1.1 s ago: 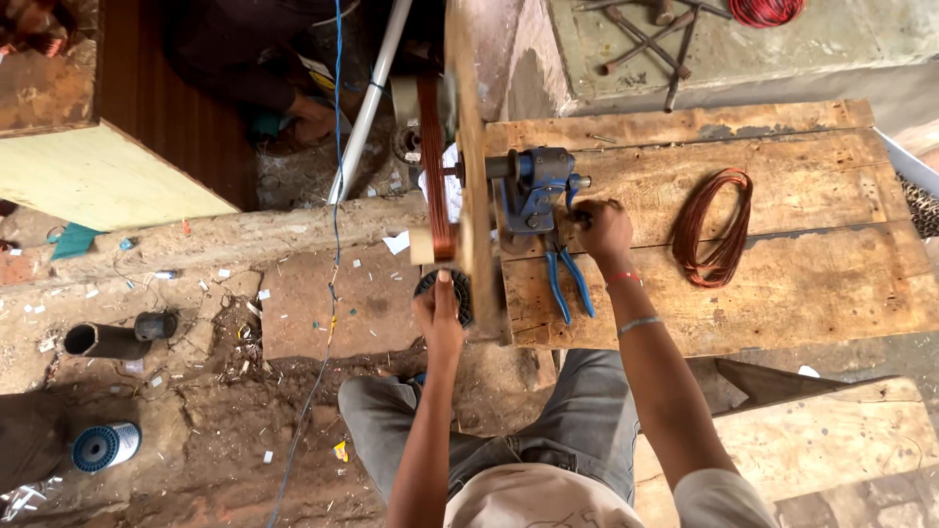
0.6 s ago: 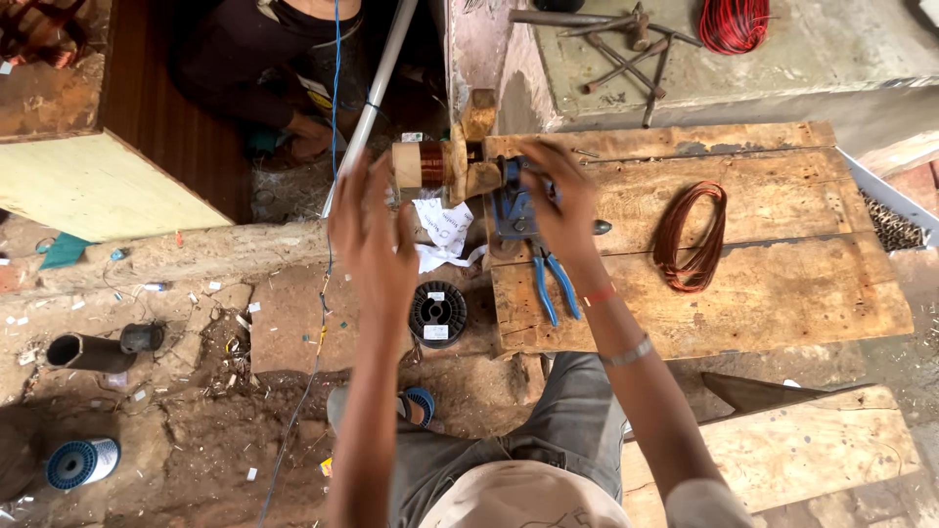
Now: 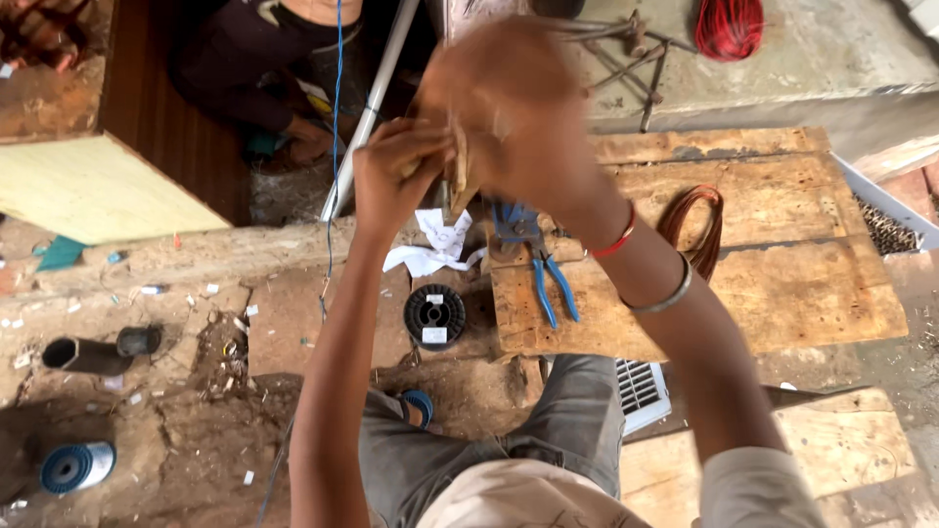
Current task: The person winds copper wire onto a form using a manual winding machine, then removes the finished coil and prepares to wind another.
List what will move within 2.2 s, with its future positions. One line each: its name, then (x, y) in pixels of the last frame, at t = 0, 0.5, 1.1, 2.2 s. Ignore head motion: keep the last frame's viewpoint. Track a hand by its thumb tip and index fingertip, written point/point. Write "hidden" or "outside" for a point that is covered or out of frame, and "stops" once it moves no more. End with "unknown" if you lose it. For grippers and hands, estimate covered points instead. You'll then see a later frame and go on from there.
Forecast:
left hand: (442, 157)/(441, 143) (417, 159)/(421, 131) (407, 178)/(415, 151) (422, 177)/(416, 168)
right hand: (430, 110)/(423, 100) (435, 139)/(451, 146) (431, 151)/(438, 165) (464, 269)/(483, 255)

